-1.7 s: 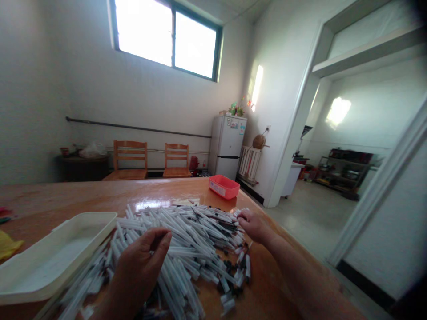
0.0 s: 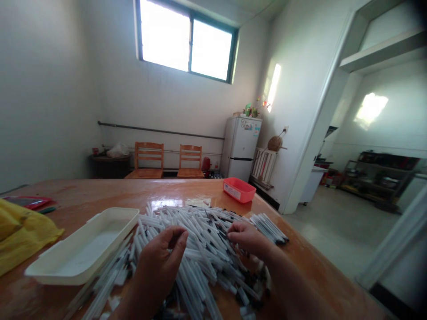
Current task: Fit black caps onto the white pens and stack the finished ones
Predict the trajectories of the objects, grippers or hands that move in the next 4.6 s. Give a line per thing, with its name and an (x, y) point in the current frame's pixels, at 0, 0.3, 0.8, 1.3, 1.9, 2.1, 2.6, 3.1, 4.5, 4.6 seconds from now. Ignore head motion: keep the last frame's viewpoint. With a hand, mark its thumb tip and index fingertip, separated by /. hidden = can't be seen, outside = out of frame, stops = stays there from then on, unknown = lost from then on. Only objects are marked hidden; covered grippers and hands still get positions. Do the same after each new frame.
white translucent pen barrel: hidden hidden hidden hidden (191, 240) (191, 240) (187, 238) (183, 237) (186, 253) (189, 259)
left hand: (188, 237)/(188, 236) (192, 237)/(190, 236) (193, 240)/(192, 238) (199, 242)/(199, 238) (190, 232)/(188, 236) (189, 231)/(188, 234) (186, 231)/(184, 231) (182, 230)/(182, 226) (195, 236)/(198, 232) (200, 241)/(203, 239)
right hand: (231, 237)/(229, 238) (235, 243)/(235, 242) (236, 249)/(236, 249) (227, 249)/(227, 248) (237, 244)/(236, 245) (236, 253)/(239, 254) (235, 255)/(234, 256) (237, 251)/(237, 254) (238, 237)/(233, 230) (239, 228)/(236, 226)

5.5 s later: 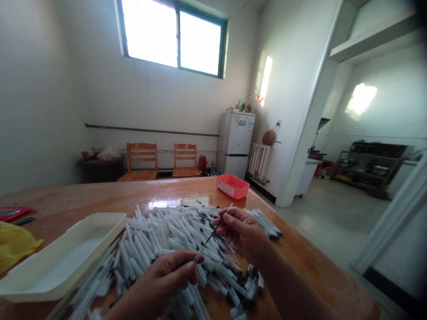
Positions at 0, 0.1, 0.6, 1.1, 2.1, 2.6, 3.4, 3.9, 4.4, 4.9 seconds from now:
white translucent pen barrel: (191, 268) (192, 267) (192, 264) (181, 269) (187, 265) (195, 269) (196, 268) (197, 269) (198, 273) (198, 270)
left hand: (201, 262)/(205, 259) (201, 262)/(206, 259) (199, 260)/(206, 260) (193, 255)/(198, 252) (194, 257)/(200, 256) (200, 271)/(210, 268) (202, 273)/(210, 272) (202, 273)/(210, 271) (203, 280)/(209, 285) (202, 275)/(210, 274)
right hand: (227, 216)/(222, 216) (222, 220)/(219, 220) (215, 233)/(207, 224) (249, 247)/(246, 246) (227, 243)/(226, 239) (211, 251)/(212, 243) (211, 260)/(211, 250) (211, 261)/(211, 255) (206, 256)/(223, 265) (209, 256)/(211, 259)

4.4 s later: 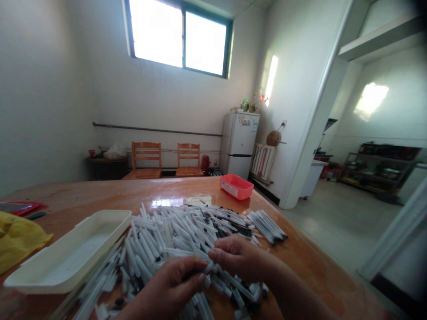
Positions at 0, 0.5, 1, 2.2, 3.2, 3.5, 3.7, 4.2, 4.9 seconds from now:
white translucent pen barrel: (204, 274) (203, 270) (202, 271) (204, 273) (206, 267) (189, 273) (182, 260) (177, 254) (173, 246)
small black pen tip: hidden hidden hidden hidden hidden (193, 234) (177, 228) hidden hidden
left hand: (209, 281)/(214, 286) (207, 276)/(215, 275) (207, 275)/(215, 276) (207, 278)/(211, 287) (206, 272)/(207, 281) (197, 251)/(199, 249) (187, 241)/(182, 232) (180, 235)/(174, 221) (174, 234)/(164, 220)
right hand: (211, 257)/(228, 267) (214, 256)/(216, 259) (214, 257)/(216, 259) (212, 256)/(224, 266) (210, 249)/(226, 261) (218, 231)/(217, 249) (228, 223)/(231, 236) (253, 243)/(248, 245) (258, 248)/(256, 250)

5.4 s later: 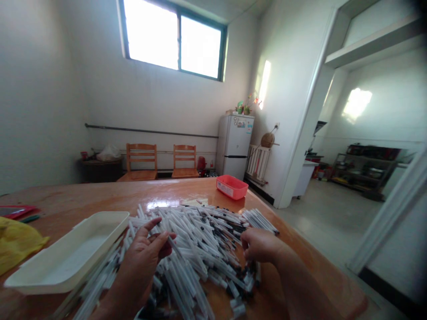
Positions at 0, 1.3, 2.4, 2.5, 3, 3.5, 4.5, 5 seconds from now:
white translucent pen barrel: (171, 243) (182, 239) (188, 239) (191, 238) (194, 238) (195, 239) (198, 236) (204, 238)
left hand: (172, 231)/(162, 220) (167, 229)/(155, 225) (180, 234)/(174, 240) (181, 234)/(176, 241) (184, 235)/(179, 242) (184, 235)/(181, 242) (186, 235)/(183, 241) (198, 249)/(199, 247)
right hand: (250, 257)/(245, 252) (207, 242)/(211, 239) (205, 239)/(208, 241) (207, 239)/(209, 239) (210, 238)/(211, 238) (212, 239)/(213, 239) (215, 233)/(214, 233) (218, 225)/(216, 224)

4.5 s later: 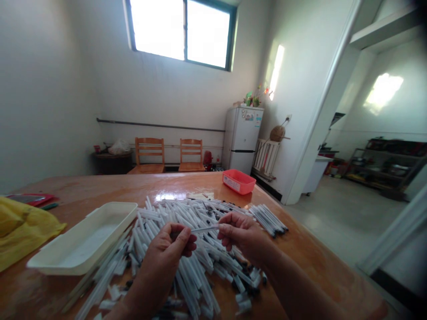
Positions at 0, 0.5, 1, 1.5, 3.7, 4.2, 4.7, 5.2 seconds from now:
white translucent pen barrel: (204, 229) (209, 232) (195, 231) (199, 230) hidden hidden hidden hidden
pen cap: hidden (193, 248) (199, 255) (206, 254) hidden hidden hidden hidden
left hand: (191, 228)/(188, 233) (203, 243)/(205, 241) (199, 236)/(201, 239) (201, 237)/(205, 234) (186, 228)/(185, 224) (187, 228)/(187, 225) (188, 228)/(188, 226) (192, 231)/(190, 229)
right hand: (220, 228)/(219, 228) (224, 219)/(222, 218) (203, 247)/(206, 251) (206, 249)/(207, 250) unknown

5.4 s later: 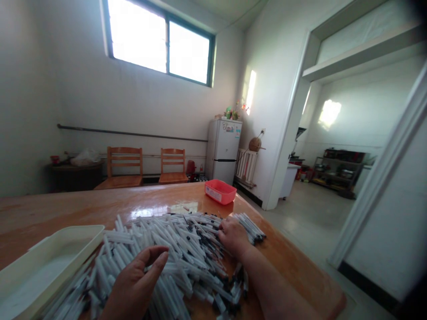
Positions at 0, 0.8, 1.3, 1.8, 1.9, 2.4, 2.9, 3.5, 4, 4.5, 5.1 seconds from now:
white translucent pen barrel: hidden hidden (168, 255) (175, 264) (177, 268) (179, 277) (182, 277) (181, 280) (176, 278) (168, 273) (170, 274)
thin black ink refill: hidden hidden hidden (210, 226) (212, 227) (216, 230) (212, 237) (203, 247) hidden hidden hidden
left hand: (169, 253)/(168, 251) (172, 255)/(172, 250) (166, 251)/(172, 250) (179, 265)/(185, 267) (181, 270)/(186, 272) (186, 277)/(192, 282) (187, 279)/(193, 290) (188, 281)/(191, 295) (184, 275)/(186, 289) (175, 259)/(181, 257) (177, 262)/(182, 260)
right hand: (221, 230)/(221, 230) (219, 230)/(220, 233) (194, 262)/(190, 254) (228, 213)/(220, 217) (229, 212)/(222, 218) (229, 212)/(224, 221) (227, 214)/(222, 224) (219, 220)/(211, 231) (215, 224)/(208, 235) (229, 247)/(224, 247) (225, 252)/(220, 250)

